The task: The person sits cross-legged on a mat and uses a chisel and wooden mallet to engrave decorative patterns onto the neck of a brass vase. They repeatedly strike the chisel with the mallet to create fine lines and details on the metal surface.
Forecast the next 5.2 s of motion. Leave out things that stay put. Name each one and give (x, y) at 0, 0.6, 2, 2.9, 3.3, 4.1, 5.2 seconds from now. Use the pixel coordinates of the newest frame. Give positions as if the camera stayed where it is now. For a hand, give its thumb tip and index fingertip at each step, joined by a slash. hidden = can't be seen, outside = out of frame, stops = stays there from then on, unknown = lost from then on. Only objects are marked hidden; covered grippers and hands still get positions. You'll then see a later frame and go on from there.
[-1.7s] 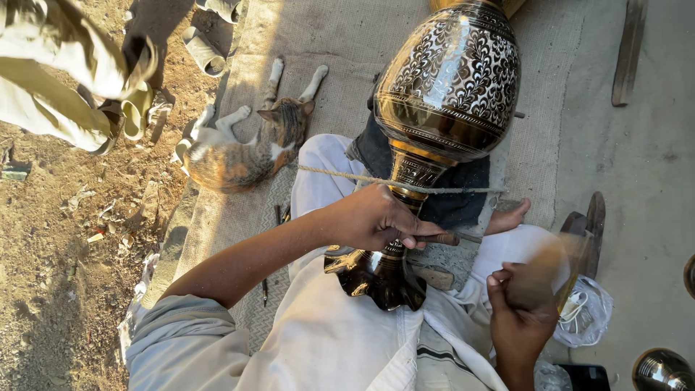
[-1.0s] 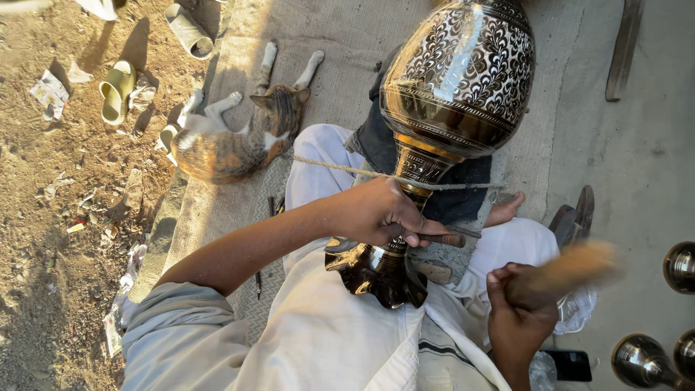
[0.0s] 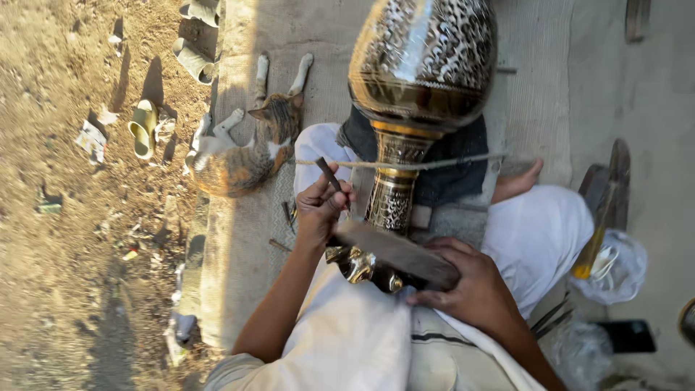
wooden mallet: (400, 256) (397, 265) (503, 184) (493, 187) (468, 200) (478, 195) (464, 183)
small metal chisel: (332, 181) (338, 190) (416, 207) (416, 207) (416, 206) (416, 205) (411, 201)
left hand: (350, 187)/(340, 151) (349, 208)/(345, 172) (395, 220)/(427, 192) (385, 224)/(416, 198) (387, 223)/(415, 201) (382, 224)/(416, 193) (375, 221)/(414, 188)
right hand: (412, 303)/(426, 256) (436, 268)/(427, 244) (536, 208)/(528, 169) (503, 202)/(507, 172) (519, 215)/(501, 181) (496, 203)/(500, 174) (511, 201)/(494, 170)

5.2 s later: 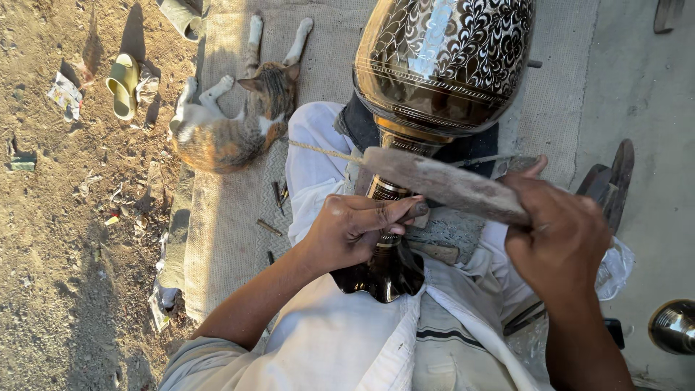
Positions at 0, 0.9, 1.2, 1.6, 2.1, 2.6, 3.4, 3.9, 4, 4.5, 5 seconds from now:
wooden mallet: (472, 192) (484, 172) (502, 166) (457, 193) (469, 195) (469, 208) (454, 189) (449, 186) (575, 133) (573, 141) (567, 133)
small metal chisel: (414, 211) (416, 204) (414, 204) hidden hidden hidden hidden hidden (397, 209) stops
left hand: (372, 226)/(419, 199) (378, 223)/(418, 193) (381, 220)/(415, 192) (380, 220)/(414, 206) (376, 223)/(416, 197) (382, 217)/(414, 203) (373, 222)/(401, 212) (377, 221)/(399, 201) (384, 226)/(400, 199) (377, 224)/(402, 201) (373, 221)/(397, 206)
right hand: (521, 217)/(507, 183) (517, 192)/(521, 163) (492, 187)/(512, 165) (493, 197)/(488, 180) (492, 203)/(490, 186) (512, 231)/(507, 203) (480, 187)/(469, 175) (492, 200)/(474, 173) (482, 184)/(496, 162) (486, 191)/(500, 167) (478, 185)/(493, 161)

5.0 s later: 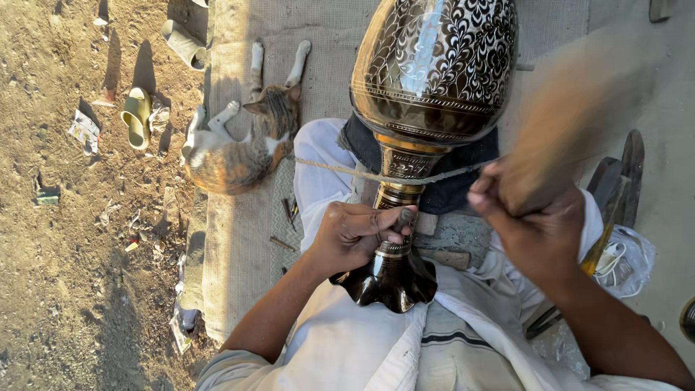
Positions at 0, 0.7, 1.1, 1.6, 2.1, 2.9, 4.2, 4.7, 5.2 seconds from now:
wooden mallet: (559, 136) (458, 195) (559, 122) (446, 180) (480, 219) (511, 163) (522, 187) (503, 188) (501, 185)
small metal chisel: (402, 220) (381, 215) (383, 215) (377, 214) (380, 227) (413, 204) hidden hidden (404, 202)
left hand: (381, 232)/(402, 216) (384, 230)/(387, 208) (379, 226)/(386, 207) (373, 228)/(367, 212) (376, 232)/(389, 223) (405, 218)/(419, 192) (406, 211)/(419, 195) stops
right hand: (478, 191)/(490, 167) (519, 225)/(500, 185) (471, 176)/(489, 135) (502, 193)/(476, 156) (529, 242)/(512, 201) (533, 197)/(554, 167) (560, 206)/(547, 165) (557, 207)/(537, 172) (550, 215)/(544, 165)

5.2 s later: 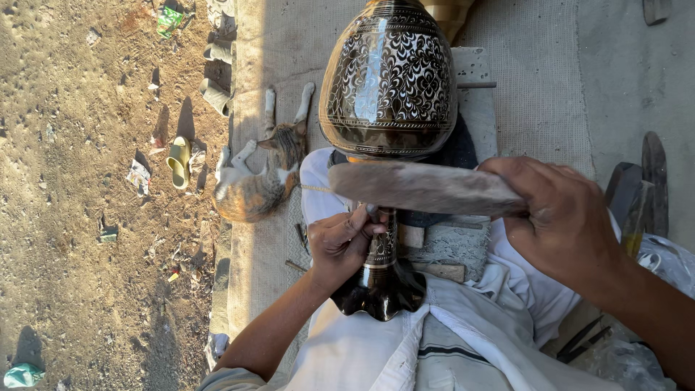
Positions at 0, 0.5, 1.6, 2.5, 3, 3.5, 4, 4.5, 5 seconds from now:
wooden mallet: (451, 190) (472, 198) (478, 183) (464, 196) (452, 201) (444, 200) (472, 211) (454, 212) (424, 220)
small metal chisel: (371, 212) hidden (355, 204) hidden hidden hidden hidden hidden hidden
left hand: (378, 222)/(378, 204) (378, 219)/(380, 210) (370, 220)/(365, 191) (383, 226)/(390, 217) (385, 229)/(386, 220) (386, 228)/(391, 218) (381, 229)/(381, 214) (380, 229)/(386, 224) (369, 233)/(378, 222)
right hand: (501, 214)/(483, 168) (511, 209)/(486, 174) (525, 206)/(505, 169) (509, 210)/(490, 167) (503, 216)/(485, 170) (509, 224)/(495, 176) (512, 220)/(496, 193) (501, 222)/(482, 191) (488, 229)/(477, 198)

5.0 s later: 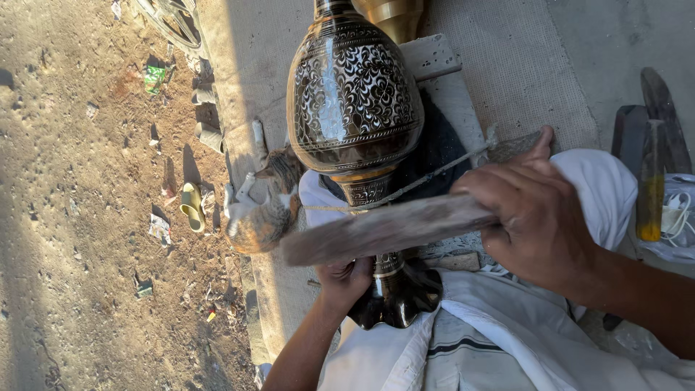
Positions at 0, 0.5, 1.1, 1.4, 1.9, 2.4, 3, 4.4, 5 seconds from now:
wooden mallet: (413, 224) (405, 204) (472, 185) (456, 208) (455, 214) (434, 223) (462, 218) (417, 215) (461, 185)
small metal chisel: hidden hidden (383, 238) hidden hidden hidden hidden hidden (366, 237)
left hand: (368, 245)/(373, 232) (375, 237)/(374, 231) (374, 248)/(388, 223) (372, 251)/(388, 239) (366, 252)/(387, 242) (366, 255)/(381, 243) (374, 248)/(387, 244) (369, 246)/(379, 247) (376, 242)/(373, 222)
right hand: (479, 218)/(458, 192) (467, 198)/(444, 181) (503, 199)/(479, 166) (493, 209)/(462, 180) (507, 215)/(475, 178) (490, 218)/(476, 185) (500, 223)/(479, 187) (481, 207)/(465, 188) (530, 196)/(514, 161)

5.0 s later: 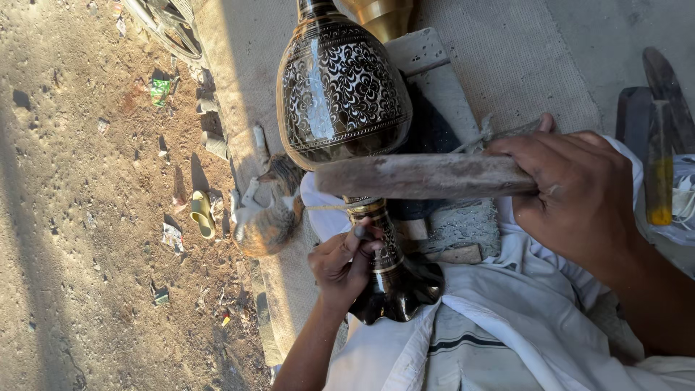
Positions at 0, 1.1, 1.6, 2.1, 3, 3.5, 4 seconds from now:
wooden mallet: (451, 176) (547, 117) (545, 125) (536, 125) (451, 186) (456, 207) (460, 196)
small metal chisel: (362, 232) hidden hidden hidden (389, 231) stops
right hand: (520, 183)/(500, 149) (532, 166)/(543, 154) (532, 172)/(541, 161) (536, 180)/(545, 171) (505, 195)/(480, 165) (505, 216)/(478, 179) (492, 216)/(476, 182)

